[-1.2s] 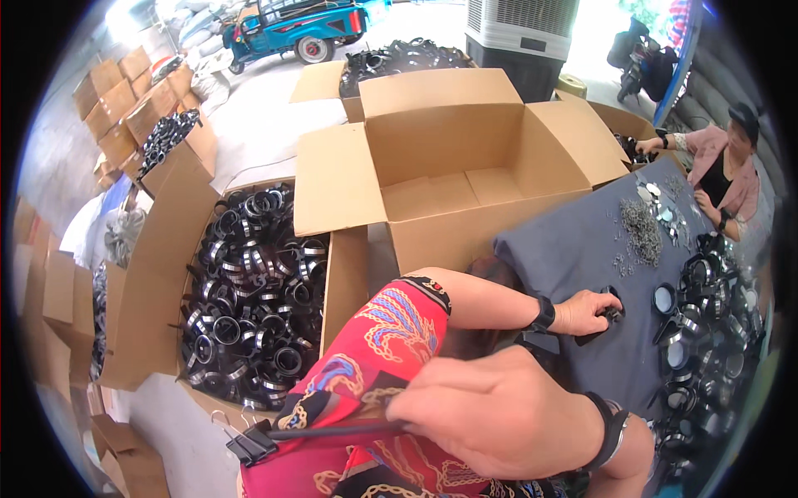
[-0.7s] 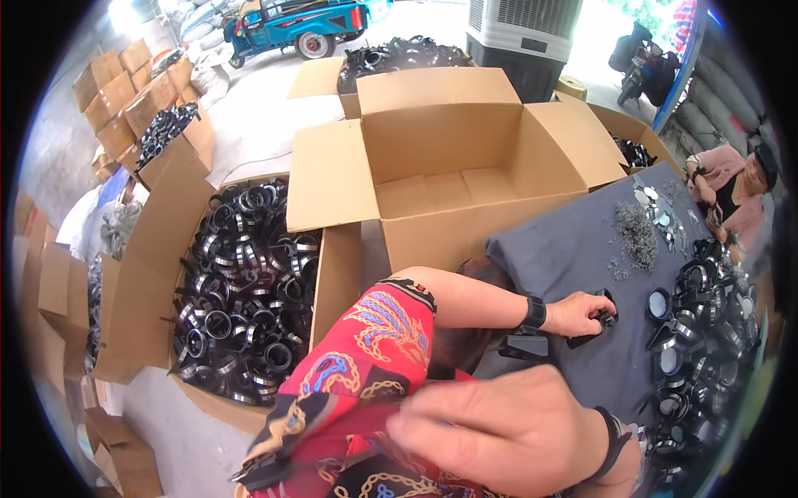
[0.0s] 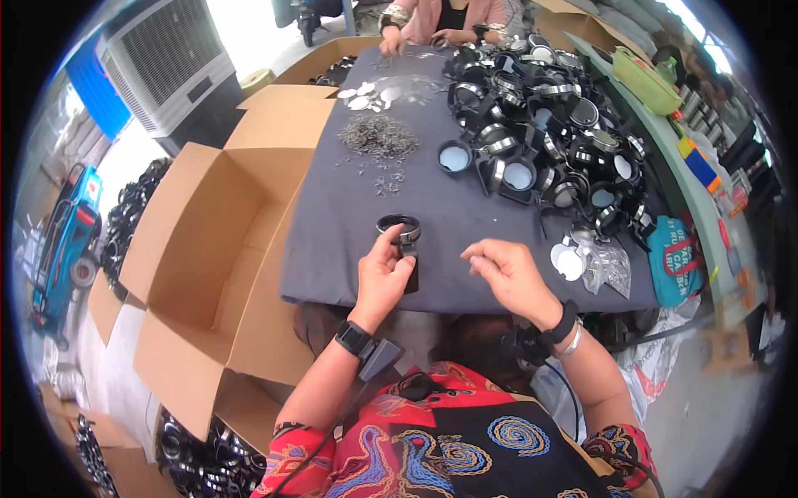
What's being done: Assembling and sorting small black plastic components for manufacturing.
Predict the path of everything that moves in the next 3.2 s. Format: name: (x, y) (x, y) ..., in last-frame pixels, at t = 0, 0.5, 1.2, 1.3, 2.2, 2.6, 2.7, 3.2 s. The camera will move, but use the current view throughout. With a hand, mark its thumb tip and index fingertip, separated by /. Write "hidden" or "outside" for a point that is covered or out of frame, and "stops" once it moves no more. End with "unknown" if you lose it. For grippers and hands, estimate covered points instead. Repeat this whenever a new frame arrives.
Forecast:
round silver-white disc: (569, 263) (569, 263) (569, 263) (569, 263) (569, 263) (543, 264) (535, 265) (536, 273)
right hand: (472, 261)/(464, 255) (393, 173)/(372, 167) (408, 200)/(381, 203) (412, 205)/(384, 208) (530, 254)/(529, 250) (552, 263)/(553, 259) (539, 267)/(541, 264) (547, 255)/(554, 245)

